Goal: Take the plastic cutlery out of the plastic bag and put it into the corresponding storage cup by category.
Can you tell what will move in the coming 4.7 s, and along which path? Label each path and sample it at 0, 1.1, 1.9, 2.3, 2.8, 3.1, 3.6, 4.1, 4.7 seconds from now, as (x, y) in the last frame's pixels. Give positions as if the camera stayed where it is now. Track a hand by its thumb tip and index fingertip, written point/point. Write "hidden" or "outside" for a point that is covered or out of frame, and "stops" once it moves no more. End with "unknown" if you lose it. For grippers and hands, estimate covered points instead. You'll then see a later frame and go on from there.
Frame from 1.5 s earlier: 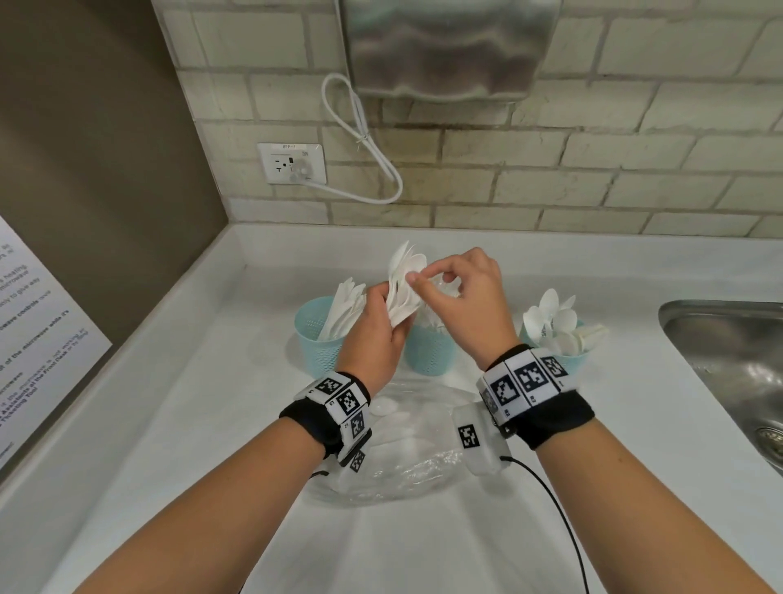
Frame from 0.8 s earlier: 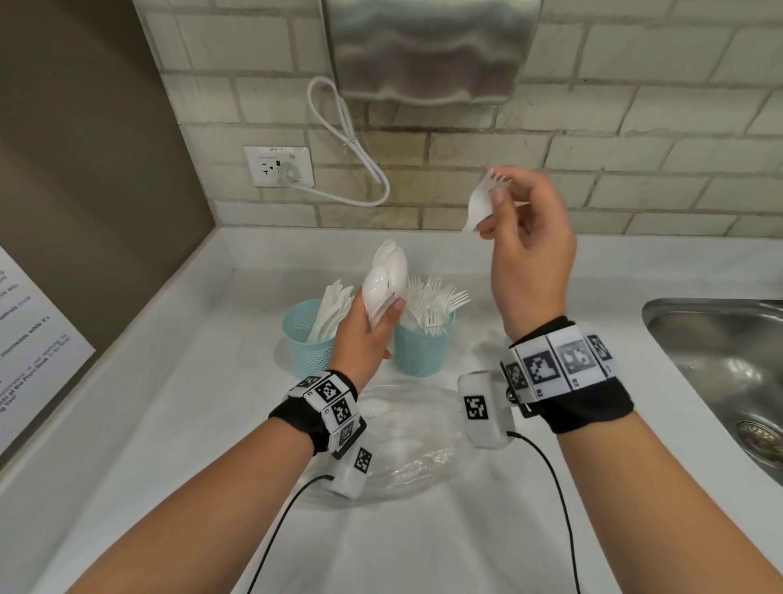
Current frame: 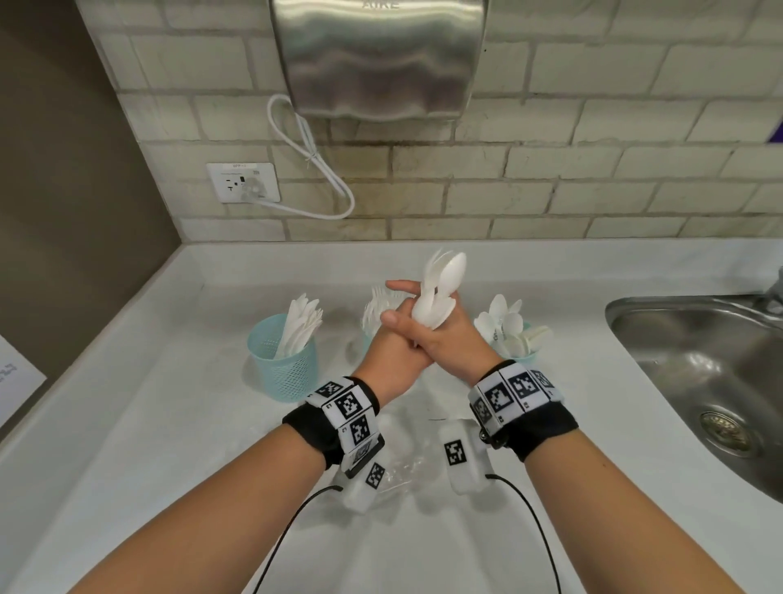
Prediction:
clear plastic bag: (398, 459) (398, 459) (398, 459) (398, 459) (342, 471) (342, 465) stops
bunch of white plastic spoons: (437, 291) (531, 304) (500, 330) hidden hidden hidden hidden hidden hidden
white plastic knife: hidden hidden hidden hidden hidden hidden hidden (350, 322) (352, 300)
white plastic knife: hidden hidden hidden hidden hidden hidden hidden (325, 338) (324, 304)
white plastic spoon: hidden hidden hidden hidden (332, 419) (338, 427) (349, 441) (333, 382) (310, 293)
left hand: (442, 334)/(441, 305) (505, 360)/(487, 346) (501, 358)/(489, 344) (399, 388)/(400, 390) (312, 511)/(305, 422) (317, 474)/(312, 427) (321, 456)/(325, 427) (326, 369)/(321, 365) (297, 323)/(308, 344)
right hand: (379, 312)/(385, 287) (501, 312)/(512, 321) (505, 316)/(498, 301) (418, 366)/(405, 360) (381, 492)/(372, 413) (383, 461)/(369, 404) (366, 445)/(369, 438) (310, 366)/(328, 341) (307, 295)/(303, 335)

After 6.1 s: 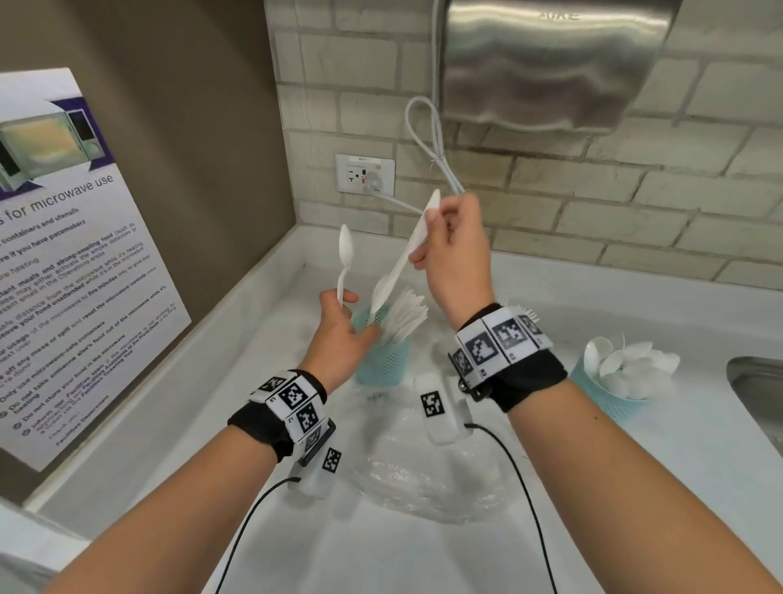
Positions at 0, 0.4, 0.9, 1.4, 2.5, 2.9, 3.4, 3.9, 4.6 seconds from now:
clear plastic bag: (422, 459) (422, 459) (422, 459) (488, 471) (454, 478) (438, 467) (432, 478) (430, 466) (454, 387)
white plastic knife: (406, 251) (391, 278) (374, 308) stops
white plastic spoon: (344, 265) (376, 307) (551, 342) (599, 358) hidden hidden hidden hidden hidden
left hand: (376, 319)/(355, 298) (375, 357)/(371, 340) (338, 416)/(353, 399) (392, 420)/(387, 413) (351, 419)/(351, 404) (355, 430)/(357, 407) (320, 446)/(372, 415) (336, 455)/(336, 394) (430, 437)/(408, 395)
right hand: (435, 207)/(433, 215) (396, 272)/(392, 267) (577, 305)/(560, 286) (609, 365)/(618, 336) (540, 448)/(531, 451) (528, 463)/(522, 454) (534, 471)/(518, 449) (533, 496)/(557, 422) (499, 330)/(554, 371)

